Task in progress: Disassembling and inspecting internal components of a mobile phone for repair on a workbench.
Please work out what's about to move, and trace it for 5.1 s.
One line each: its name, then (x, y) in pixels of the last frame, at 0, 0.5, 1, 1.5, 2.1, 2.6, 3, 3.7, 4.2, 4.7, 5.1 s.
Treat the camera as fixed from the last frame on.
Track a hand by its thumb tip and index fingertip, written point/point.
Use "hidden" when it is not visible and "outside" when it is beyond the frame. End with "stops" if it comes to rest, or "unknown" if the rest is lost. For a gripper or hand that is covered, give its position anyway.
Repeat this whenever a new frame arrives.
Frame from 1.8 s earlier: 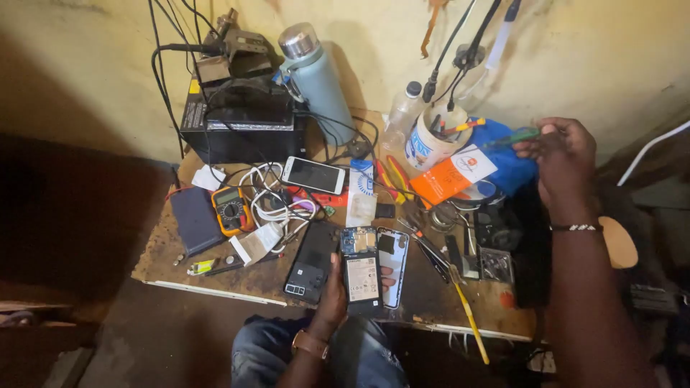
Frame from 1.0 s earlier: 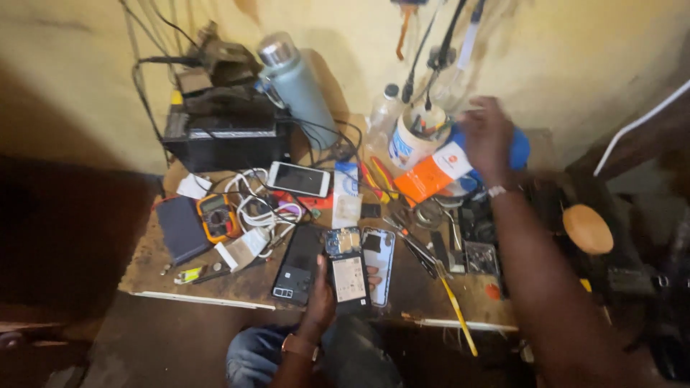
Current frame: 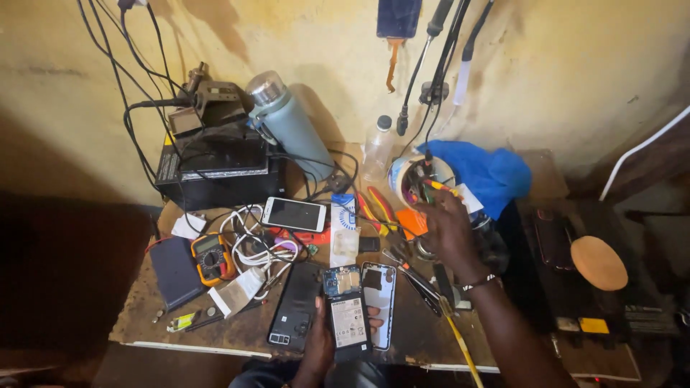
white plastic tool tub with blue label: (419, 181) (417, 180) (416, 176) (414, 191) (406, 193) (406, 193) (406, 194) (406, 166) (403, 162) (408, 162) (409, 162)
opened phone with white battery label: (347, 313) (347, 312) (347, 313) (346, 312) (347, 312) (346, 312) (347, 314) (342, 315) (344, 311) (347, 305) (360, 304)
left hand: (317, 299)/(367, 301) (318, 299)/(367, 298) (319, 299)/(366, 298) (319, 297)/(368, 302) (320, 297)/(367, 298) (320, 297)/(367, 299) (320, 297)/(371, 305) (323, 300)/(374, 300) (323, 299)/(371, 298) (323, 298)/(370, 297) (355, 302)/(360, 294)
right hand: (431, 215)/(414, 205) (428, 218)/(413, 210) (440, 234)/(412, 209) (433, 234)/(427, 236) (426, 234)/(419, 223) (425, 232)/(420, 222) (427, 235)/(418, 221) (436, 193)/(416, 160) (411, 163)/(407, 161) (420, 154)/(434, 136) (421, 161)/(414, 166)

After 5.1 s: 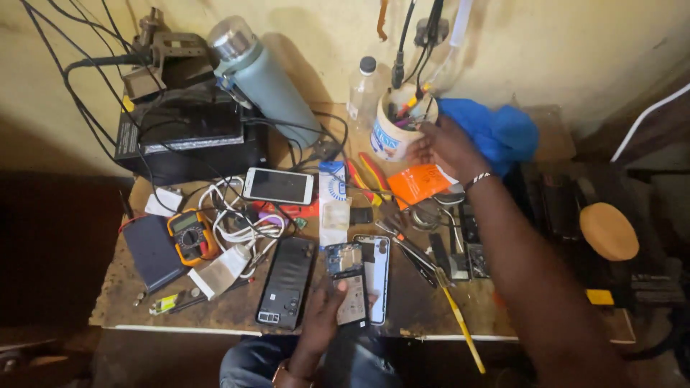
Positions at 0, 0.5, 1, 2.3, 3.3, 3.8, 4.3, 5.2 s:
white plastic tool tub with blue label: (402, 125) (444, 154) (456, 271) outside outside hidden hidden hidden
opened phone with white battery label: (348, 289) (359, 282) (357, 282) (344, 323) stops
left hand: (344, 282)/(351, 272) (362, 280)/(337, 242) (365, 290)/(340, 251) outside outside outside outside outside
right hand: (415, 124)/(408, 129) (481, 161)/(479, 161) (496, 292)/(479, 278) outside outside unknown

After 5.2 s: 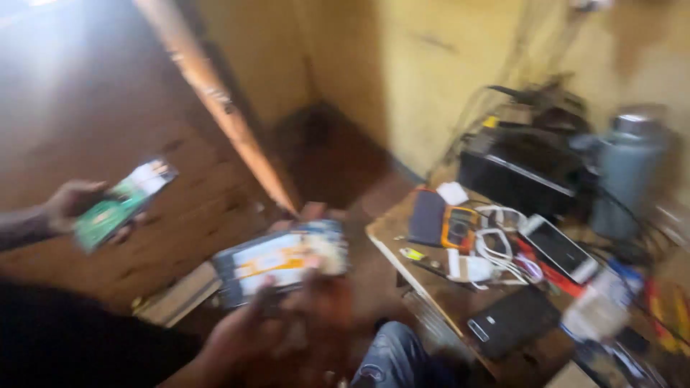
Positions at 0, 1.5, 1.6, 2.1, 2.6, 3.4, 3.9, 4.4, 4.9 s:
opened phone with orange flex cables: (280, 262) outside outside outside outside stops
left hand: (272, 288)/(303, 279) outside outside outside outside outside outside outside outside

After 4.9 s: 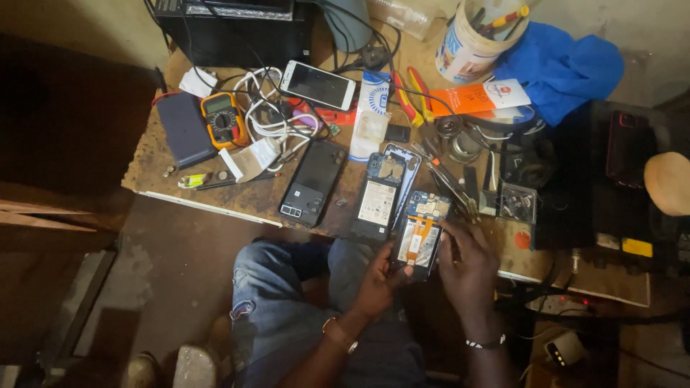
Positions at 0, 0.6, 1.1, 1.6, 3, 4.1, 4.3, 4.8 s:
opened phone with orange flex cables: (420, 236) (421, 237) (423, 235) (424, 234) (393, 268) stops
left hand: (412, 269)/(408, 240) (411, 269)/(406, 240) (413, 268)/(409, 240) (411, 269)/(405, 240) (373, 258)/(391, 246) (379, 255)/(396, 238) stops
right hand: (446, 236)/(443, 219) (440, 234)/(443, 229) (419, 256)/(421, 239) (424, 254)/(425, 238) (414, 267)/(426, 243) (413, 265)/(425, 242) (413, 262)/(424, 242) (411, 255)/(420, 234)

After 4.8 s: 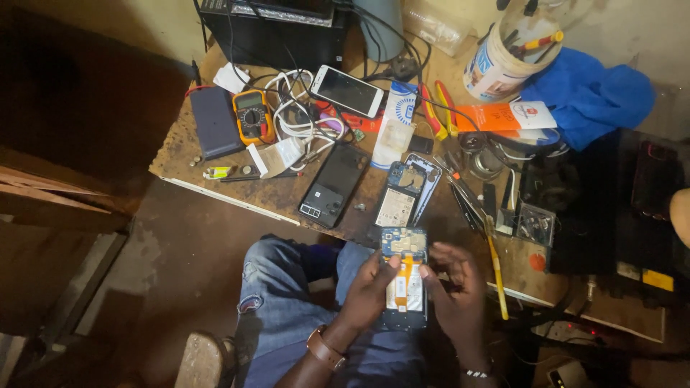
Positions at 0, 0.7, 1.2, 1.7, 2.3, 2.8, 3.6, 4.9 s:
opened phone with white battery label: (398, 202) (406, 206) (408, 205) (409, 207) (416, 210) (452, 294) (445, 336) (451, 226)
opened phone with orange flex cables: (404, 278) (366, 246) (374, 247) (379, 239) (383, 250) (372, 260) (389, 306) (386, 258)
left hand: (397, 260)/(406, 249) (356, 228)/(367, 222) (366, 230)/(375, 222) (392, 222)/(394, 230) (397, 238)/(396, 237) (363, 247)/(376, 232) (385, 295)/(388, 256) (398, 253)/(393, 215)
right hand: (426, 268)/(436, 247) (417, 187)/(414, 185) (419, 190)/(418, 188) (411, 193)/(410, 191) (414, 197)/(410, 200) (447, 265)/(442, 269) (427, 297)/(426, 309) (431, 246)/(426, 236)

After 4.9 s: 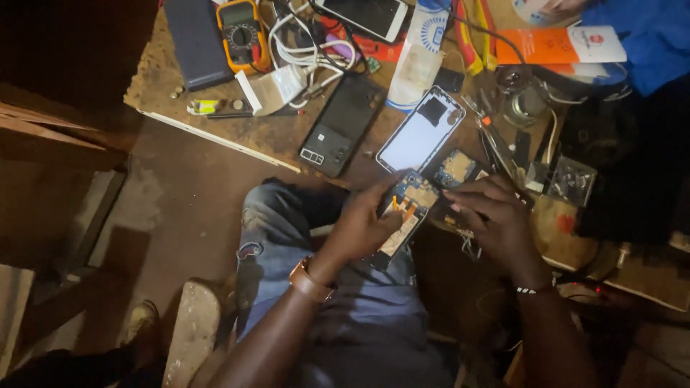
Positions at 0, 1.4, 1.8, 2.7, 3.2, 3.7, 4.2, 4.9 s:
opened phone with white battery label: (480, 185) (487, 192) (487, 192) (487, 192) (487, 192) (487, 192) (487, 192) (498, 198)
opened phone with orange flex cables: (399, 219) (418, 196) (417, 193) (421, 229) (385, 171) (440, 152) (470, 159) (486, 175)
left hand: (413, 213)/(410, 169) (428, 191)/(433, 146) (422, 191)/(427, 147) (414, 214)/(398, 170) (380, 172)/(359, 157) (431, 162)/(388, 149) (446, 177)/(439, 137) (454, 185)/(474, 168)
right hand: (451, 206)/(446, 194) (448, 190)/(448, 187) (450, 189)/(450, 183) (471, 189)/(471, 185) (478, 195)/(477, 188) (462, 203)/(474, 197) (463, 199)/(467, 189) (472, 190)/(473, 188)

